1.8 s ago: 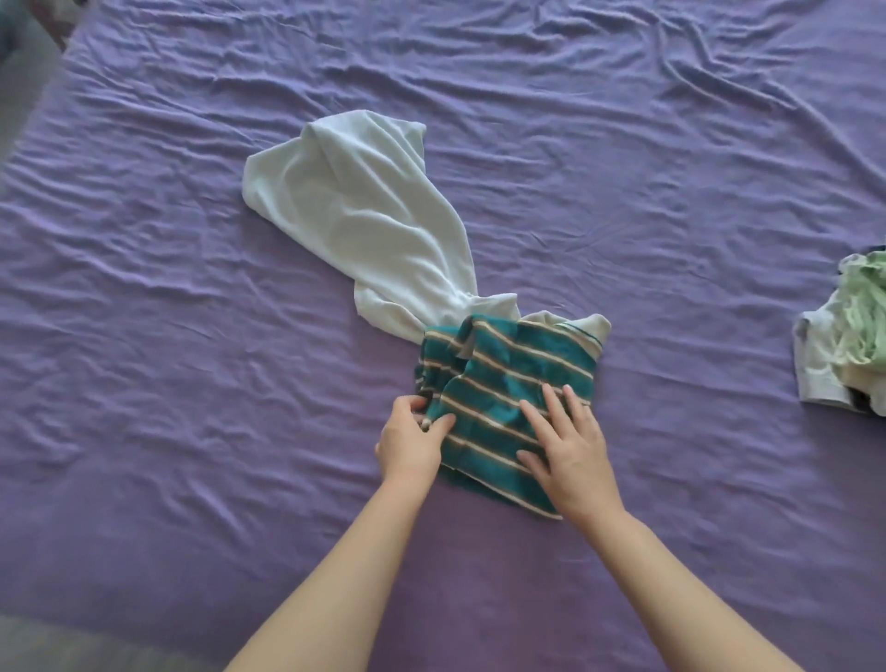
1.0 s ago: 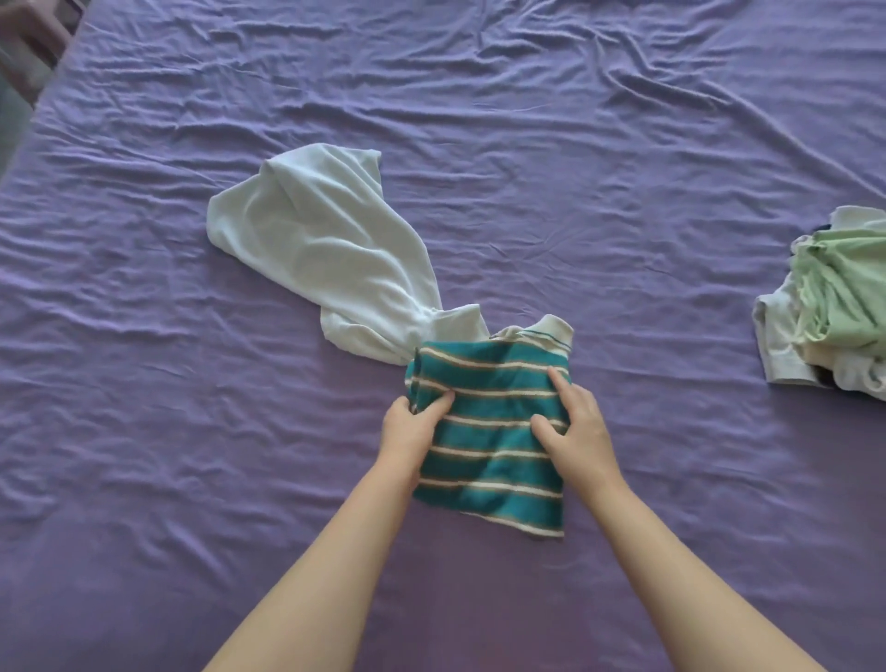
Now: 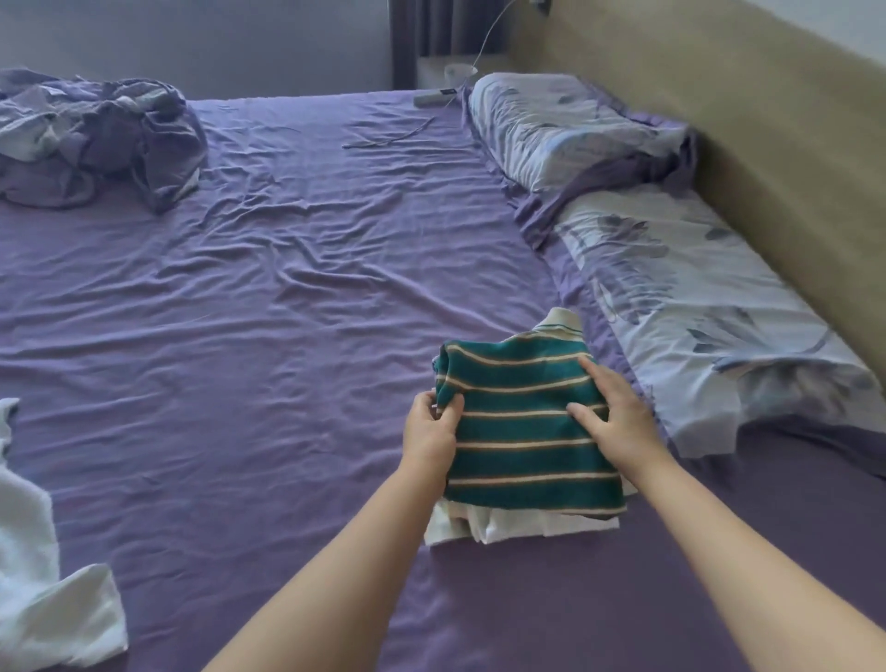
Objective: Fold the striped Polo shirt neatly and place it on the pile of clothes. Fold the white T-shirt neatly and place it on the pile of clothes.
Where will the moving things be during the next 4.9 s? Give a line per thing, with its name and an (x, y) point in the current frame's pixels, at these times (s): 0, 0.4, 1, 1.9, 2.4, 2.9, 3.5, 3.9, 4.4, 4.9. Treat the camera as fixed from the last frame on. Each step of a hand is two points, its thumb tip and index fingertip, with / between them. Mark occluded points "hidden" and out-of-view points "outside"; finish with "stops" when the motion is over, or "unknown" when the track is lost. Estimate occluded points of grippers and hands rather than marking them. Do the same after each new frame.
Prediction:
green striped polo shirt: (526, 420) (523, 435) (530, 429) (531, 411) (531, 402) stops
white T-shirt: (35, 575) (35, 575) (35, 575) outside outside hidden hidden hidden hidden hidden
left hand: (456, 392)/(455, 396) (527, 448)/(521, 400) (454, 463)/(444, 427) outside outside unknown
right hand: (568, 406)/(575, 355) (562, 439)/(568, 394) (502, 439)/(505, 414) outside/(72, 658) outside unknown

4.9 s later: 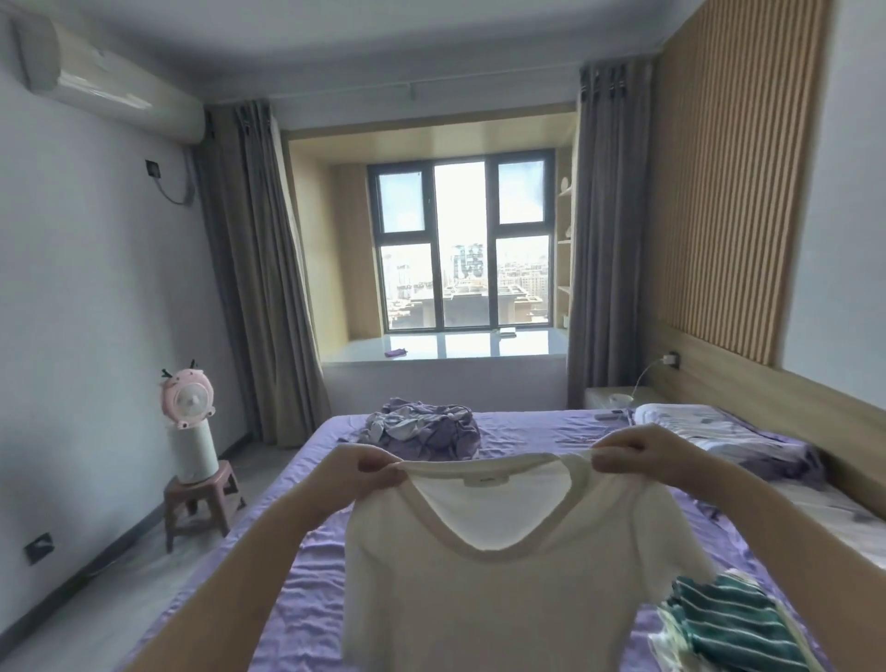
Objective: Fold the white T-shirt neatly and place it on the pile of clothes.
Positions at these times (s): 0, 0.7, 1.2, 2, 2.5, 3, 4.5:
white T-shirt: (496, 596) outside outside outside (435, 641) (450, 661) (458, 667)
left hand: (408, 473)/(408, 477) (376, 459)/(355, 468) (354, 583)/(278, 616) (390, 584)/(372, 596) (400, 589)/(390, 586) outside/(463, 651) (452, 653)/(456, 654)
right hand: (590, 459)/(583, 457) (599, 470)/(629, 520) (666, 612)/(710, 669) (494, 609)/(510, 629) (500, 567)/(516, 581) (479, 654)/(485, 647) outside/(475, 665)

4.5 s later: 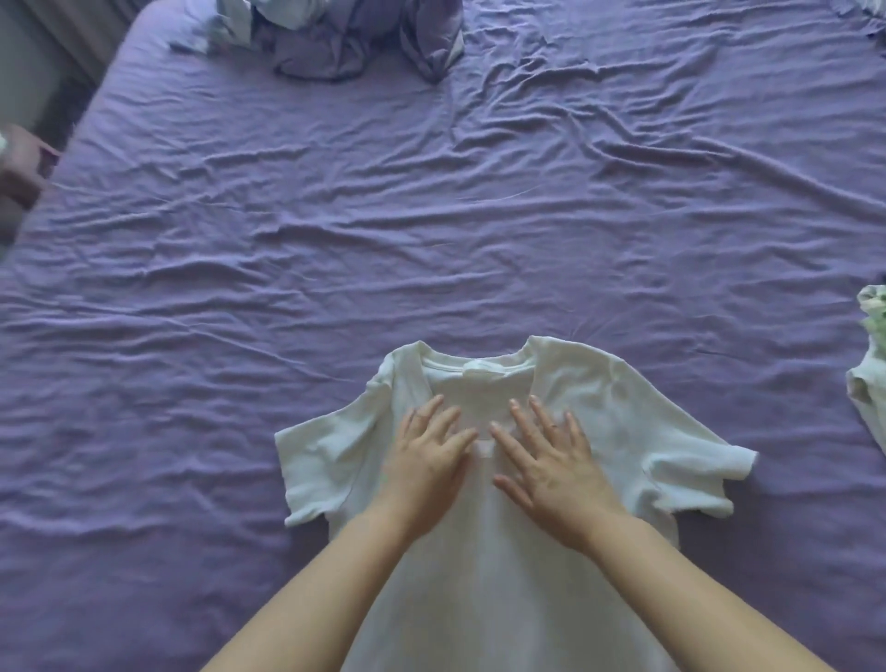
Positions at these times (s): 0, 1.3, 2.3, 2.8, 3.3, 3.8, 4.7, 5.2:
white T-shirt: (501, 561) (488, 620) outside (489, 633) (490, 584) (497, 547) (494, 552) (481, 559)
left hand: (465, 455)/(472, 442) outside/(457, 651) outside outside (612, 574)/(617, 508) (631, 451)/(626, 419) (525, 446)/(532, 421) (297, 448)/(294, 405)
right hand: (496, 476)/(504, 442) (483, 637)/(499, 581) outside outside (684, 504)/(692, 453) (699, 406)/(707, 408) (592, 524)/(585, 525) (401, 541)/(385, 518)

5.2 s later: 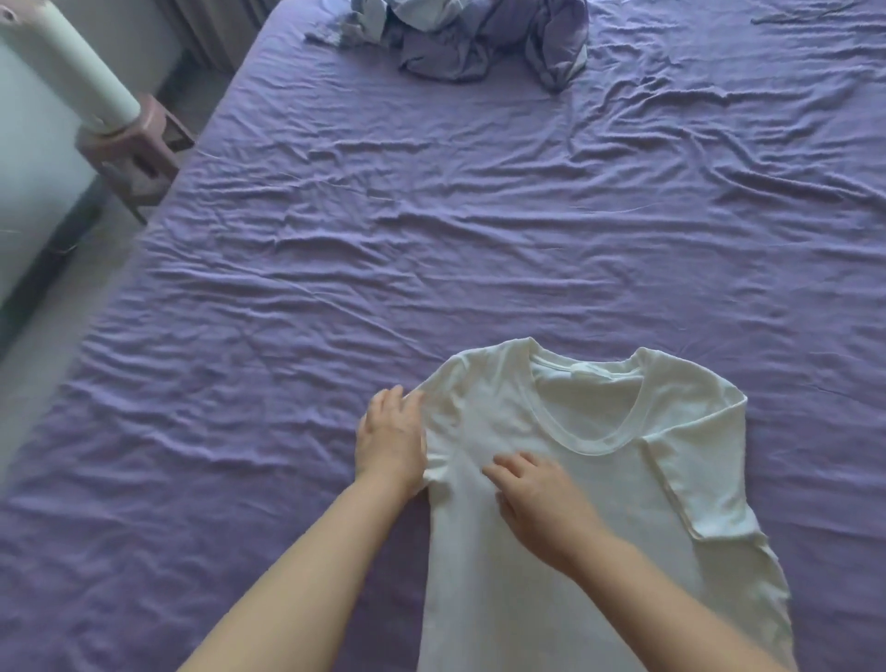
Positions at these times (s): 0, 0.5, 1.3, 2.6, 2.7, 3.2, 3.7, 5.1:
white T-shirt: (588, 547) (575, 545) (590, 565) (618, 663) (606, 651) (591, 541) (581, 494) (583, 473)
left hand: (418, 418)/(417, 378) (395, 401)/(385, 401) (503, 464)/(497, 406) outside outside (503, 515)/(495, 507) (492, 398)/(498, 400) (594, 451)/(581, 398)
right hand: (509, 518)/(494, 494) (412, 508)/(417, 478) (514, 544)/(530, 496) outside outside (699, 515)/(680, 502) (688, 416)/(667, 404) (647, 422)/(649, 417)

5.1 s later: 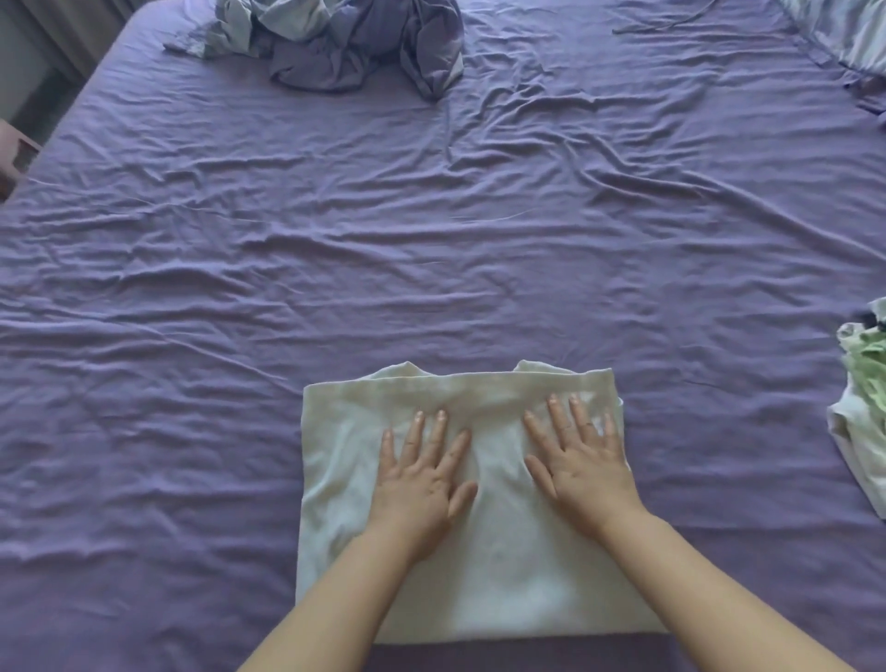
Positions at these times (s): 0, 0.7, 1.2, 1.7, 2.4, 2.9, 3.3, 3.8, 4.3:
white T-shirt: (471, 506) (473, 511) (460, 508) (444, 514) (404, 514) (382, 525) (391, 514) (555, 529) outside
left hand: (473, 482)/(465, 421) (294, 652)/(300, 638) (422, 614)/(423, 542) (479, 532)/(466, 487) (395, 548)/(389, 520) (315, 574)/(304, 537) (357, 473)/(337, 483) (481, 460)/(481, 468) outside
right hand: (531, 440)/(540, 431) (432, 631)/(439, 633) (585, 571)/(606, 525) (558, 520)/(559, 469) (401, 414)/(361, 419) (359, 406)/(338, 364) (437, 474)/(442, 479) (636, 468)/(638, 428) outside

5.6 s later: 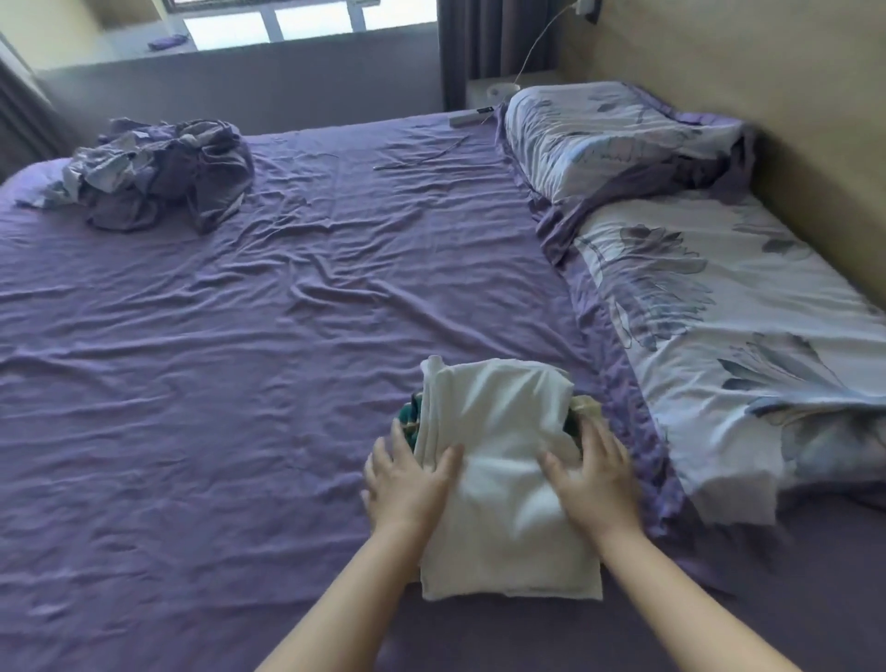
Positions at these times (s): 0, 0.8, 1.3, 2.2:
green striped polo shirt: (411, 421) (409, 427) (398, 436) outside
white T-shirt: (504, 478) (504, 477) (510, 492) outside
pile of folded clothes: (588, 416) (509, 494) (511, 505) outside
left hand: (452, 440)/(390, 415) (457, 438)/(394, 451) (452, 465)/(434, 471) outside
right hand: (537, 447)/(575, 419) (527, 455)/(591, 420) (542, 468)/(597, 419) outside

